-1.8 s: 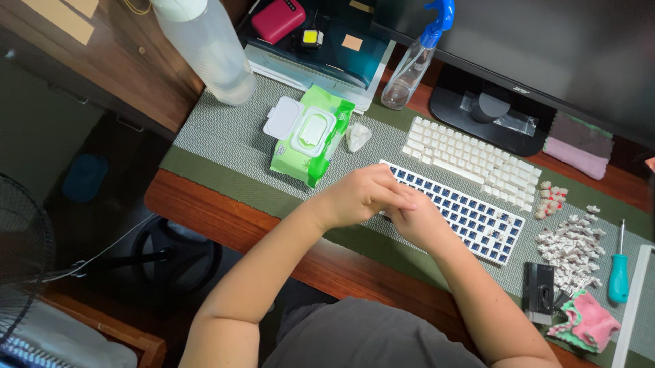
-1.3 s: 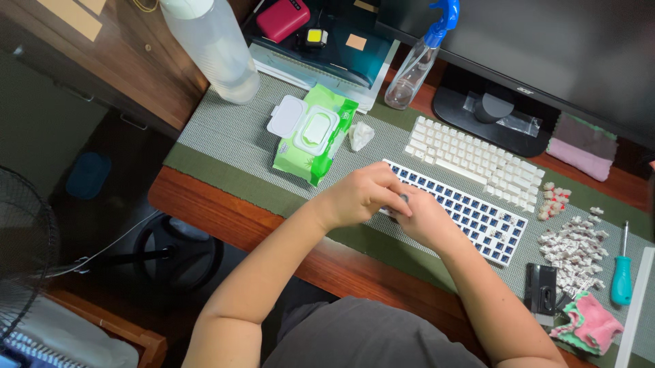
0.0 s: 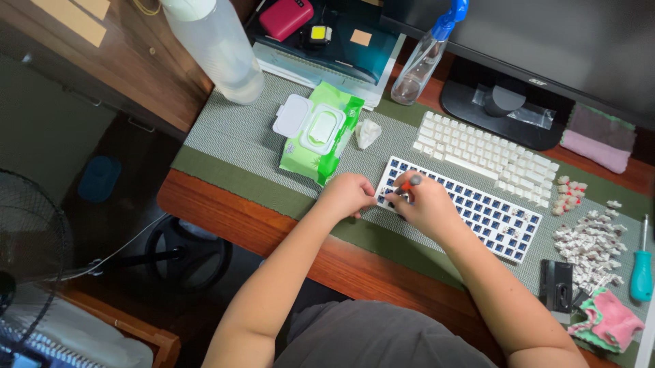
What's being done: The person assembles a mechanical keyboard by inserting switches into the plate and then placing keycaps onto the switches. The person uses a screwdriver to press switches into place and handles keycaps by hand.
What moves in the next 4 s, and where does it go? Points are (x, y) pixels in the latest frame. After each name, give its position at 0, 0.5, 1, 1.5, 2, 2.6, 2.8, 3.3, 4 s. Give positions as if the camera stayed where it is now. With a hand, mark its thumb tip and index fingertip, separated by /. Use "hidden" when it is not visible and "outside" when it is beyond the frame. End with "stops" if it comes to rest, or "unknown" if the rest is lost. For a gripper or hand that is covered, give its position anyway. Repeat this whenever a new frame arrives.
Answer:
orange and black precision screwdriver: (406, 185) (420, 181) (412, 189) hidden hidden (395, 195) (398, 195) (400, 193) (508, 182)
left hand: (376, 203)/(373, 198) (370, 192)/(372, 196) (372, 201)/(373, 196) (372, 201)/(371, 196) (372, 202)/(372, 196) (372, 201)/(372, 196) (372, 201)/(372, 195) (372, 202)/(371, 197) (397, 141)/(397, 144)
right hand: (389, 199)/(400, 188) (413, 192)/(422, 162) (409, 194)/(417, 173) (404, 207)/(394, 195) (389, 204)/(394, 199) (391, 202)/(392, 189) (388, 200)/(399, 187) (386, 197)/(400, 182) (492, 186)/(536, 164)

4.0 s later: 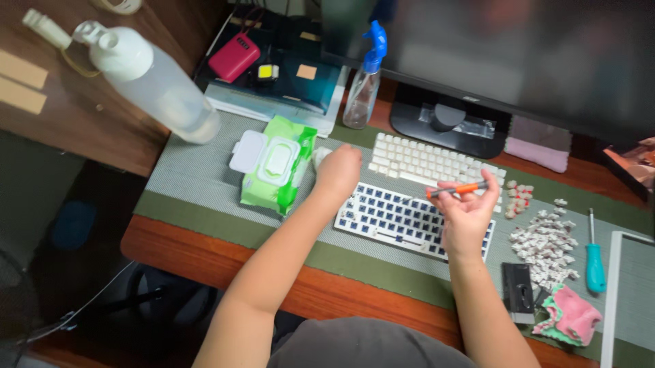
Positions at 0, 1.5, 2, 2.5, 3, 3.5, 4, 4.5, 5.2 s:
orange and black precision screwdriver: (458, 189) (488, 235) (493, 245) (512, 257) (529, 255) (516, 249) (509, 238) stops
left hand: (356, 160)/(357, 163) (410, 214)/(413, 216) (425, 229)/(429, 231) (441, 241)/(447, 241) (441, 254)/(448, 245) (436, 258)/(449, 253) (432, 252)/(444, 250) (404, 245)/(414, 240) (407, 249)/(416, 243)
right hand: (445, 195)/(482, 170) (470, 233)/(535, 232) (472, 242)/(525, 237) (494, 255)/(549, 250) (508, 251)/(570, 251) (496, 249)/(544, 246) (491, 234)/(522, 219) stops

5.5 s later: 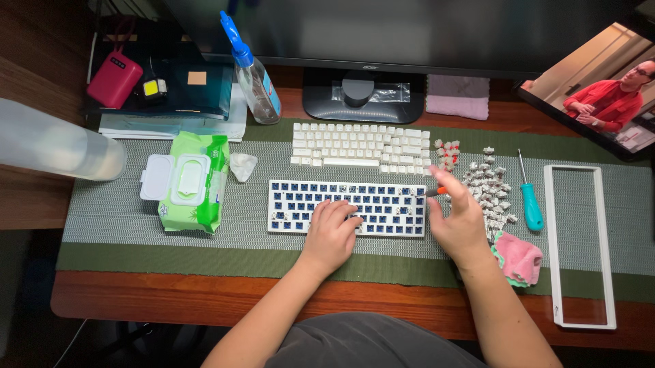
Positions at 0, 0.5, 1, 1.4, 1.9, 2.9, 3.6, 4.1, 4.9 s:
right hand: (428, 199)/(442, 177) (426, 195)/(442, 177) (428, 194)/(449, 179) (430, 197)/(444, 184) (429, 198)/(435, 187) (425, 193)/(438, 175) (427, 193)/(453, 183) stops

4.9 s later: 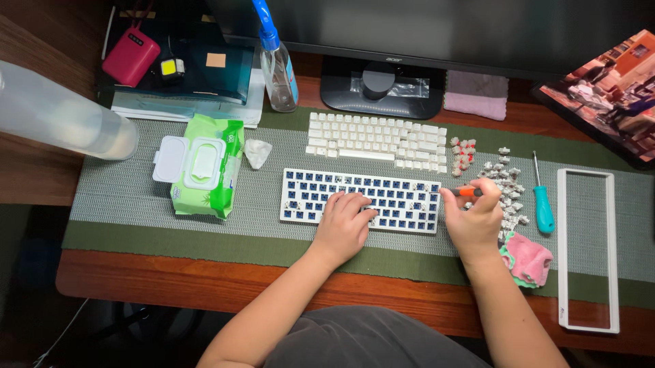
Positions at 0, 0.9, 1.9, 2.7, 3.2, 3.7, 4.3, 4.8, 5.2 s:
orange and black precision screwdriver: (463, 191) (457, 191) (432, 198) (427, 213) (419, 209) (423, 207) (471, 225) (467, 229) (461, 229)
left hand: (365, 222)/(373, 214) (294, 153)/(295, 146) (349, 201)/(343, 199) (353, 218)/(349, 213) (355, 220)/(355, 214) (360, 220)/(363, 213) (380, 239)/(386, 236) stops
right hand: (443, 191)/(474, 182) (440, 191)/(469, 181) (419, 204)/(461, 180) (410, 218)/(455, 193) (403, 216)/(443, 192) (406, 216)/(442, 192) (459, 226)/(493, 214) (453, 229)/(482, 220) (444, 230)/(469, 218)

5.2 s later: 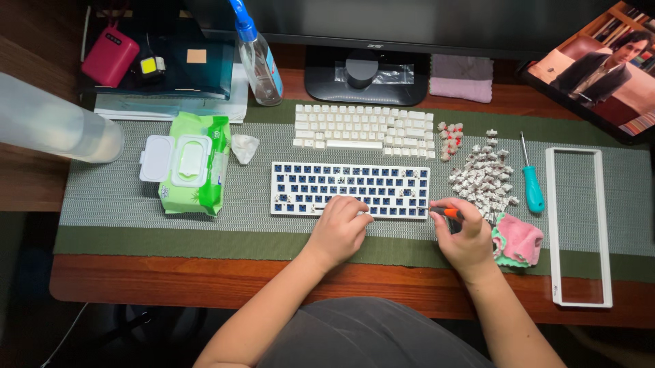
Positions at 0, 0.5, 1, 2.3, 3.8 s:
left hand: (364, 224)/(368, 220) (342, 228)/(347, 222) (327, 215)/(330, 206) (425, 216)/(434, 195) (430, 213)/(433, 202)
right hand: (430, 214)/(453, 200) (428, 208)/(450, 195) (428, 205)/(447, 186) (425, 200)/(428, 182) (427, 209)/(440, 203)

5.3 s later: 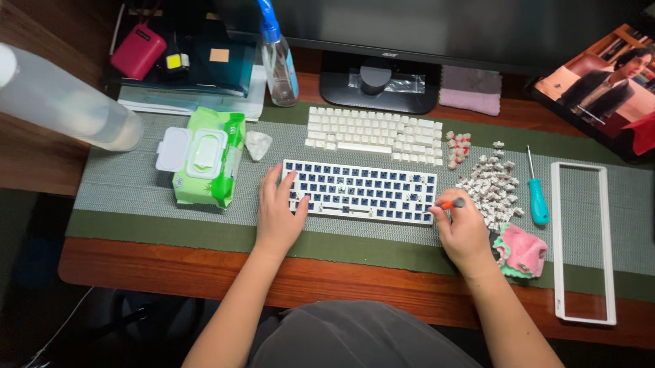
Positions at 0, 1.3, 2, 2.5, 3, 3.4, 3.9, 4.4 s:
orange and black precision screwdriver: (446, 204) (263, 143) stops
left hand: (306, 200)/(294, 175) (318, 204)/(286, 167) (308, 199)/(285, 167) (341, 211)/(341, 179) (337, 235)/(344, 214) (342, 238)/(349, 216) (347, 234)/(347, 214) (346, 232)/(349, 214)
right hand: (435, 208)/(440, 204) (370, 149)/(366, 132) (424, 209)/(432, 187) (390, 217)/(393, 189) (384, 240)/(382, 218) (379, 241)/(376, 218) (388, 238)/(390, 218) (372, 228)/(369, 212)

